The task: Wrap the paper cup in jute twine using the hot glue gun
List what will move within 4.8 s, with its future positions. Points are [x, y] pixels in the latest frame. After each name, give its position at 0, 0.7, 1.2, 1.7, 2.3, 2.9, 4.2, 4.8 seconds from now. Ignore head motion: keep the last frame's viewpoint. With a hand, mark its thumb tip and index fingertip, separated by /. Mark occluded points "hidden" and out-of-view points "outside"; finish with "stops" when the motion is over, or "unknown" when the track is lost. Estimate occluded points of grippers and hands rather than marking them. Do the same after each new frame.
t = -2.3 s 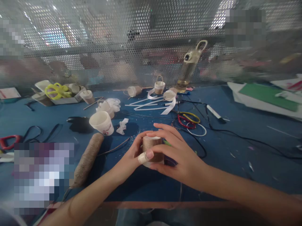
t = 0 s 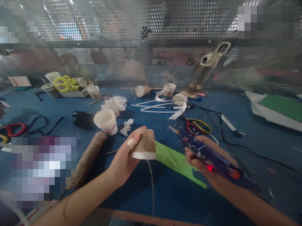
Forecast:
blue hot glue gun: [185, 165] [202, 174] [200, 177] [202, 179] [200, 180] stops
jute twine strand: [152, 179] [156, 184] [160, 184] [159, 185] [162, 184] [158, 182] stops
left hand: [140, 132]/[145, 127] [142, 135]/[148, 131] [145, 137]/[148, 132] [143, 137]/[148, 132] [146, 139]/[147, 132] [147, 140]/[145, 132] [143, 138]/[145, 130] [145, 138]/[145, 130]

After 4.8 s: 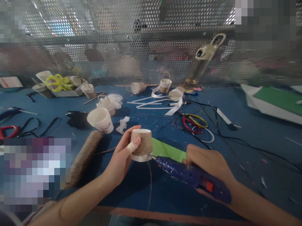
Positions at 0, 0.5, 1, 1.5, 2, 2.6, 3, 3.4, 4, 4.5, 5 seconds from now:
twine-wrapped paper cup: [141, 145] [140, 145] [141, 146] [140, 146] [141, 146] [142, 146] [137, 143] [142, 144] [147, 147] [151, 152] [153, 152]
blue hot glue gun: [193, 176] [193, 174] [193, 176] [192, 175] [194, 176] [194, 177] [174, 156] [167, 157] stops
jute twine strand: [151, 179] [145, 178] [143, 180] [139, 179] [141, 180] [146, 179] [141, 177] [151, 180] [171, 164] [175, 167] [176, 166]
left hand: [139, 136]/[140, 127] [137, 134]/[141, 127] [136, 133]/[143, 128] [135, 132]/[142, 129] [136, 134]/[144, 130] [139, 134]/[143, 129] [132, 132]/[135, 126] [141, 137]/[138, 126] [148, 144]/[144, 129] [151, 146]/[148, 131] [151, 145]/[150, 132]
right hand: [187, 167]/[195, 171] [188, 169]/[196, 171] [187, 169]/[194, 172] [189, 171]/[196, 172] [188, 169]/[195, 172] [185, 168]/[195, 172] [175, 158]/[171, 149] [169, 205]/[166, 184] [169, 165]/[167, 164] [169, 163]/[173, 169] [169, 162]/[175, 169]

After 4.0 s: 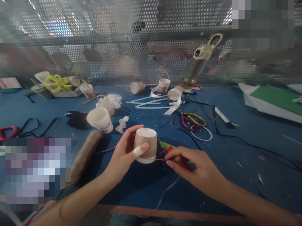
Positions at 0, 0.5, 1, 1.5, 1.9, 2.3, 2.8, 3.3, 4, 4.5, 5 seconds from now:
twine-wrapped paper cup: [146, 145] [150, 150] [152, 150] [153, 151] [154, 152] [154, 152] [153, 153] [142, 143] [139, 143] stops
blue hot glue gun: [165, 154] [165, 154] [165, 154] [165, 154] [165, 154] [165, 154] [165, 154] [165, 154] [165, 154] [173, 140] [198, 169]
jute twine strand: [170, 161] [174, 165] [175, 164] [174, 163] [174, 163] [174, 163] [171, 167] [161, 173] [149, 174] [143, 173] [143, 173]
left hand: [147, 143]/[143, 128] [150, 144]/[148, 130] [150, 143]/[149, 131] [151, 144]/[150, 131] [150, 144]/[151, 131] [151, 145]/[150, 132] [151, 146]/[153, 133] [134, 131]/[143, 126] [132, 131]/[140, 125] stops
right hand: [168, 162]/[166, 161] [168, 161]/[172, 166] [168, 160]/[174, 166] [168, 159]/[173, 166] [168, 159]/[173, 166] [168, 159]/[173, 166] [165, 164]/[169, 168] [178, 157]/[179, 161] [181, 162]/[171, 152] [183, 150]/[179, 143] [182, 169]/[193, 170]

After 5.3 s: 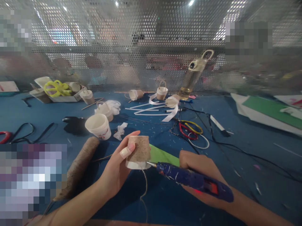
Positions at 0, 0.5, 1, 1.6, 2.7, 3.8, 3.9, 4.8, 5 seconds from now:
blue hot glue gun: [193, 180] [190, 185] [188, 186] [187, 186] [188, 185] [189, 184] [190, 184] stops
jute twine strand: [146, 185] [151, 186] [153, 185] [151, 184] [146, 185] [135, 185] [135, 185] [131, 187] [131, 187]
left hand: [134, 140]/[138, 132] [138, 144]/[137, 133] [142, 146]/[137, 133] [142, 146]/[136, 133] [135, 143]/[136, 132] [133, 139]/[136, 132] stops
right hand: [178, 179]/[191, 178] [183, 185]/[190, 181] [180, 180]/[189, 182] [182, 180]/[190, 182] [181, 180]/[189, 180] [181, 181]/[190, 180] [182, 182]/[190, 180] [181, 176]/[193, 182] [181, 177]/[192, 180]

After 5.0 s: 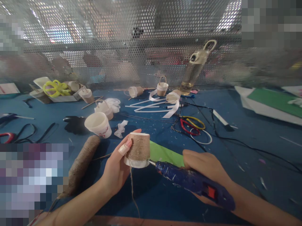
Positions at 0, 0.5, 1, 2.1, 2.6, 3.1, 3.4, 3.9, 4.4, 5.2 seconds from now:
twine-wrapped paper cup: [138, 150] [136, 147] [143, 151] [148, 154] [150, 156] [152, 157] [152, 158] [154, 160] [145, 154] [134, 143]
blue hot glue gun: [194, 182] [167, 164] [169, 165] [169, 165] [169, 165] [169, 165] [169, 165] [169, 165] [169, 165] [167, 161]
jute twine strand: [132, 185] [138, 184] [147, 186] [170, 174] [171, 175] [171, 175] [171, 175] [170, 176] [166, 184] [140, 179]
left hand: [131, 137]/[138, 131] [131, 139]/[133, 128] [141, 145]/[138, 130] [147, 152]/[144, 134] [148, 152]/[147, 136] [149, 153]/[149, 137] [149, 155]/[149, 137] [149, 157]/[151, 139] [144, 150]/[145, 134] [127, 132]/[134, 128]
right hand: [183, 173]/[194, 176] [164, 189]/[159, 146] outside/[172, 216] [165, 172]/[171, 178] [166, 172]/[174, 179] [166, 172]/[173, 179] [166, 171]/[173, 178] [166, 172]/[175, 180] [168, 170]/[167, 170] [184, 169]/[174, 161]

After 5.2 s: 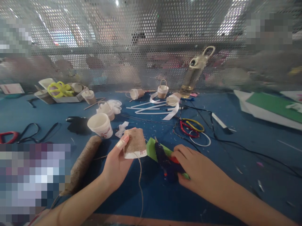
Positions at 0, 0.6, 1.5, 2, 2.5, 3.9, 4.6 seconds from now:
twine-wrapped paper cup: [135, 144] [132, 144] [142, 150] stops
blue hot glue gun: [166, 162] [169, 158] [194, 175] [193, 179] [191, 180] [192, 179] [192, 176]
jute twine strand: [140, 178] [137, 178] [149, 180] [155, 179] [155, 178] [153, 180] [150, 182]
left hand: [128, 133]/[135, 129] [123, 134]/[131, 128] [139, 139]/[142, 134] [143, 143]/[140, 134] [144, 143]/[139, 134] [141, 143]/[138, 132] [138, 143]/[138, 132]
right hand: [183, 170]/[173, 162] [182, 167]/[175, 159] [180, 169]/[189, 173] [185, 168]/[192, 174] [183, 167]/[192, 175] [189, 170]/[194, 176] [187, 168]/[196, 174]

